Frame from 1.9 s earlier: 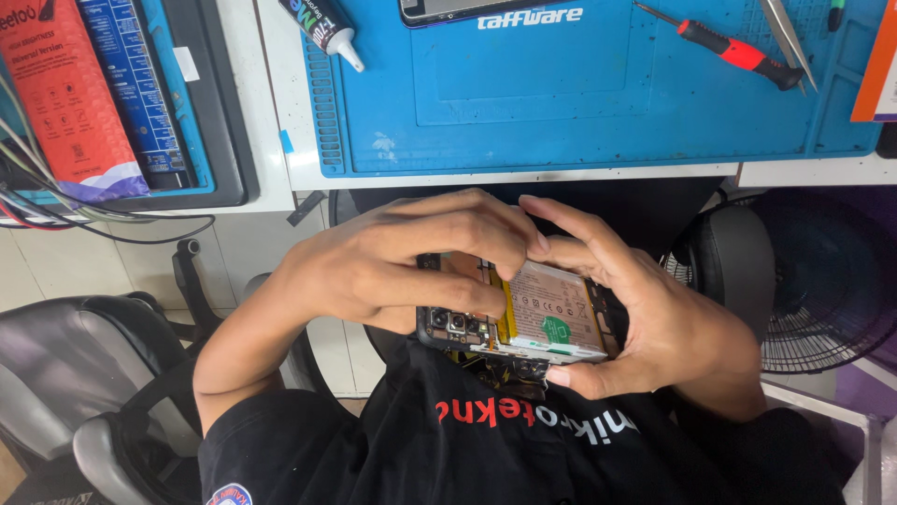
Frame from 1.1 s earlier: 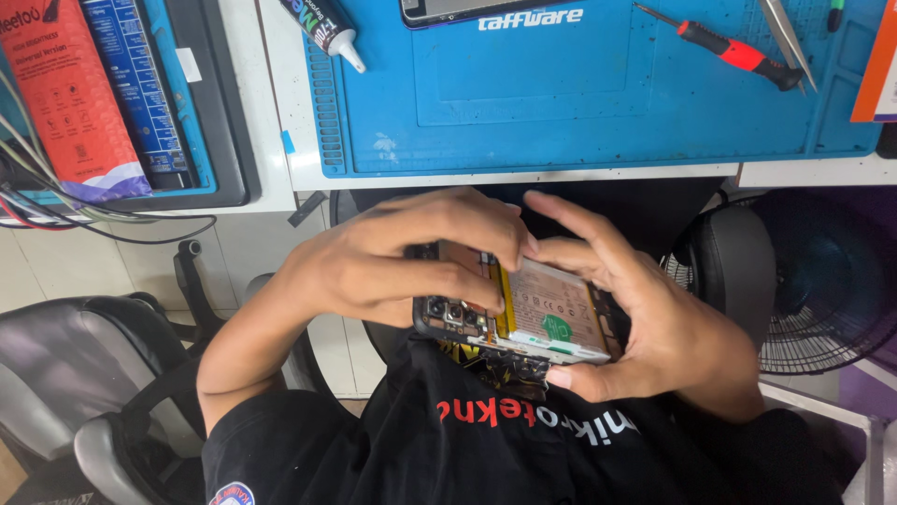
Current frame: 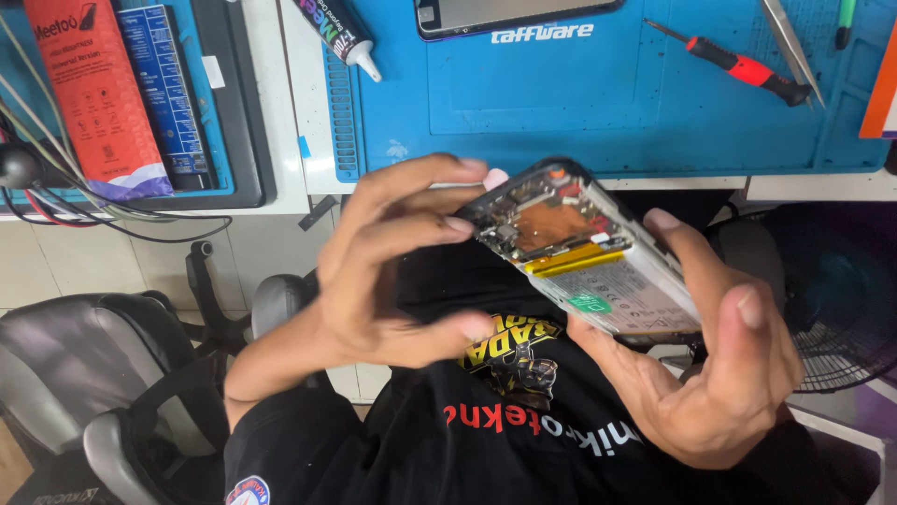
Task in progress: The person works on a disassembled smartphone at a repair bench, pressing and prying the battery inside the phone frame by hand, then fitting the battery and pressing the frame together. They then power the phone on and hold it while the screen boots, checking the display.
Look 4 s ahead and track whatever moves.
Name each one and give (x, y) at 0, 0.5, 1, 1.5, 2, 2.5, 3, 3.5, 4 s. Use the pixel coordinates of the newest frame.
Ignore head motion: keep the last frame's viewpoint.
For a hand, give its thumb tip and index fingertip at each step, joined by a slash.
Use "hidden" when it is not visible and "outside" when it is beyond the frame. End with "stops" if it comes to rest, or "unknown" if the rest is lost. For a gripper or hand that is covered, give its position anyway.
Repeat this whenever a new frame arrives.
opened smartphone with exposed battery: (577, 252) (561, 299) (563, 305) (557, 289) (546, 219) (544, 218) (537, 233) (527, 261) (526, 267)
left hand: (495, 307)/(454, 217) (544, 308)/(503, 288) (545, 308)/(506, 295) (534, 298)/(506, 281) (516, 240)/(500, 191) (516, 234)/(497, 185) (512, 247)/(494, 224) (523, 282)/(487, 260) (522, 288)/(482, 263)
right hand: (567, 279)/(738, 275) (564, 296)/(704, 328) (565, 293)/(702, 334) (550, 293)/(697, 289) (536, 278)/(616, 186) (537, 271)/(608, 187) (553, 256)/(605, 212) (566, 283)/(599, 256) (564, 288)/(594, 262)

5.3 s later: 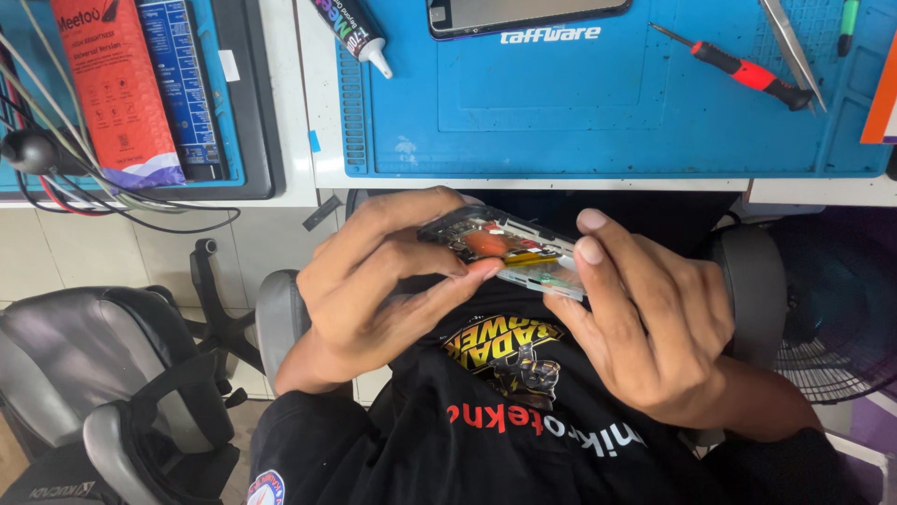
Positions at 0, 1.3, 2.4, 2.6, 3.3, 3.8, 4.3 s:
opened smartphone with exposed battery: (516, 252) (491, 266) (482, 272) stops
left hand: (497, 264)/(451, 256) (454, 293)/(468, 274) (461, 295)/(465, 266) stops
right hand: (554, 276)/(588, 236) (534, 340)/(497, 221) (520, 304)/(503, 233) (516, 300)/(501, 231) (519, 302)/(499, 240) (517, 306)/(501, 232) (521, 305)/(505, 233)

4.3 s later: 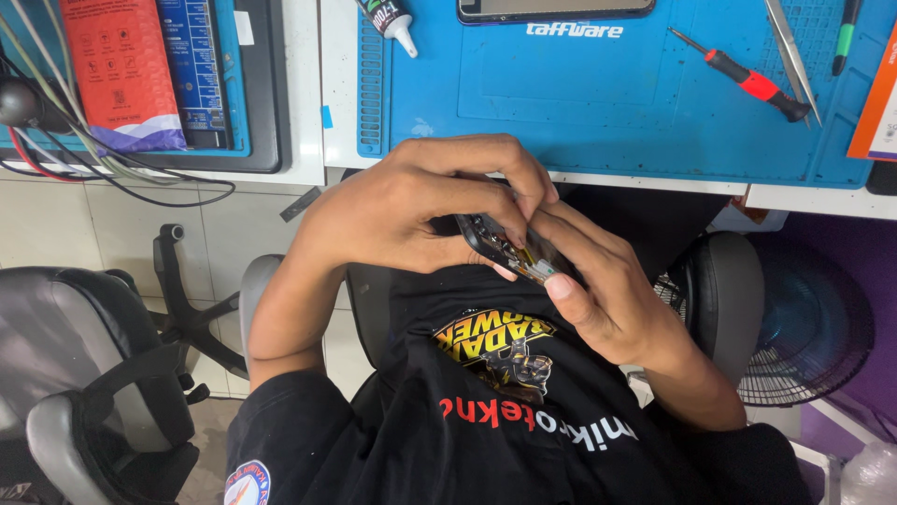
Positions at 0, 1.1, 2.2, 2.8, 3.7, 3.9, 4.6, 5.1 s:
opened smartphone with exposed battery: (516, 241) (553, 218) (523, 250) (529, 236) (590, 211) stops
left hand: (504, 262)/(513, 235) (546, 296)/(557, 162) (506, 297)/(503, 242) (523, 278)/(509, 228) (637, 211)/(594, 164) (628, 213)/(589, 166) (634, 208)/(592, 154) (626, 213)/(589, 150)
right hand: (556, 281)/(533, 213) (593, 272)/(561, 172) (541, 287)/(534, 197) (563, 274)/(535, 196) (641, 220)/(566, 192) stops

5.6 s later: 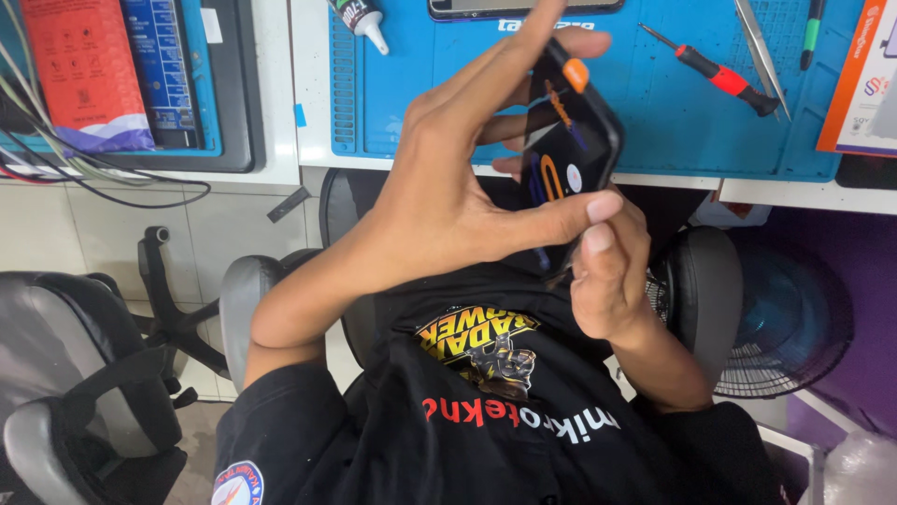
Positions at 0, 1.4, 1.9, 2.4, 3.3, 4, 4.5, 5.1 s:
opened smartphone with exposed battery: (565, 168) (560, 186) (562, 184) (560, 184) (561, 185) (561, 184) (558, 180) (544, 134)
left hand: (587, 214)/(545, 10) (581, 246)/(540, 15) (595, 243)/(548, 15) (596, 244)/(548, 14) (597, 242)/(548, 17) (596, 240)/(549, 20) (591, 232)/(548, 9) (589, 160)/outside
right hand: (596, 223)/(569, 211) (588, 265)/(594, 259) (593, 253)/(599, 266) (587, 256)/(597, 263) (591, 260)/(600, 262) (592, 268)/(593, 256) (588, 255)/(592, 249) (582, 221)/(579, 193)

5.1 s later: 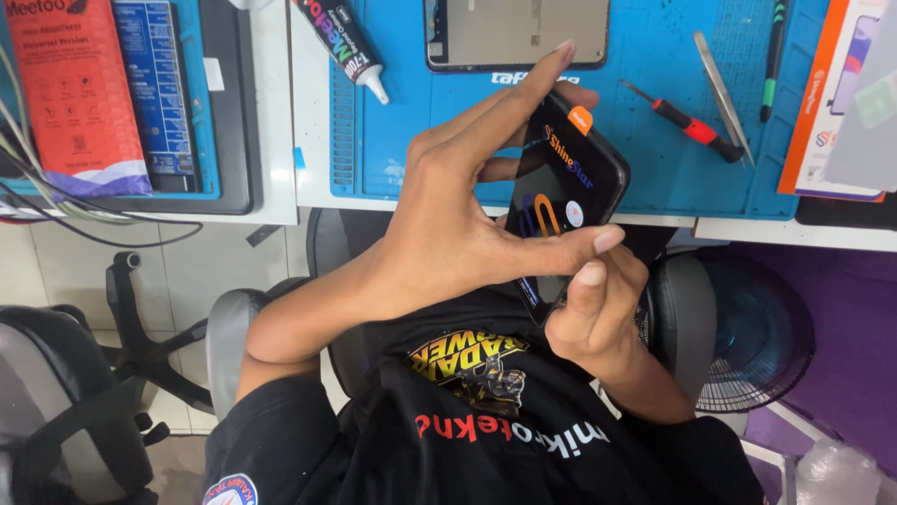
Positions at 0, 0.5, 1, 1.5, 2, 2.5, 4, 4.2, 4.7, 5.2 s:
opened smartphone with exposed battery: (558, 201) (564, 203) (567, 259) (562, 316) (538, 349) (505, 361) (426, 284) (415, 267) (422, 250) (400, 271)
left hand: (610, 238)/(561, 51) (614, 245)/(569, 55) (617, 313)/(573, 138) (611, 383)/(561, 220) (586, 413)/(511, 269) (552, 424)/(444, 292) (465, 335)/(311, 238) (445, 312)/(305, 222) (340, 264)/(276, 185) (452, 349)/(352, 261)
right hand: (586, 271)/(584, 247) (586, 271)/(587, 248) (595, 308)/(573, 295) (589, 358)/(560, 336) (575, 381)/(544, 345) (548, 392)/(520, 351) (492, 293)/(484, 288) (487, 259)/(464, 254) (495, 194)/(441, 212) (419, 313)/(402, 226)

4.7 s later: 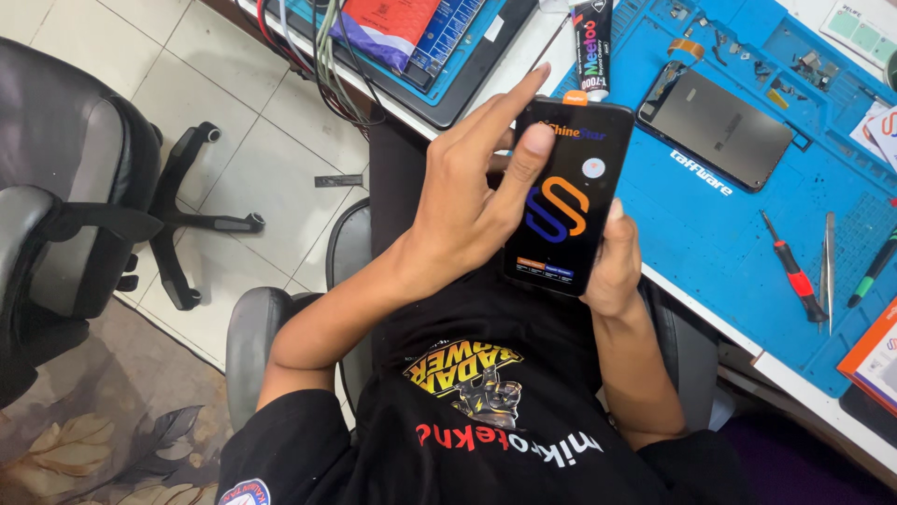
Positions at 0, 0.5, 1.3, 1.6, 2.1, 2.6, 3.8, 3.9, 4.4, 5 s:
opened smartphone with exposed battery: (561, 196) (565, 182) (533, 207) (534, 205) (537, 214) (538, 217) (559, 224) (564, 219) (548, 210) (554, 204)
left hand: (552, 137)/(545, 61) (572, 257)/(543, 150) (524, 227)/(529, 192) (522, 218)/(525, 193) (527, 220)/(528, 198) (524, 224)/(528, 195) (515, 253)/(541, 200) (503, 250)/(546, 217) (535, 277)/(526, 191) (541, 279)/(523, 178)
right hand: (620, 203)/(563, 196) (551, 226)/(574, 160) (557, 213)/(579, 194) (555, 211)/(576, 197) (565, 205)/(582, 194) (572, 226)/(591, 184) (584, 228)/(601, 209) (589, 222)/(610, 206) (544, 275)/(624, 141) (538, 265)/(621, 166)

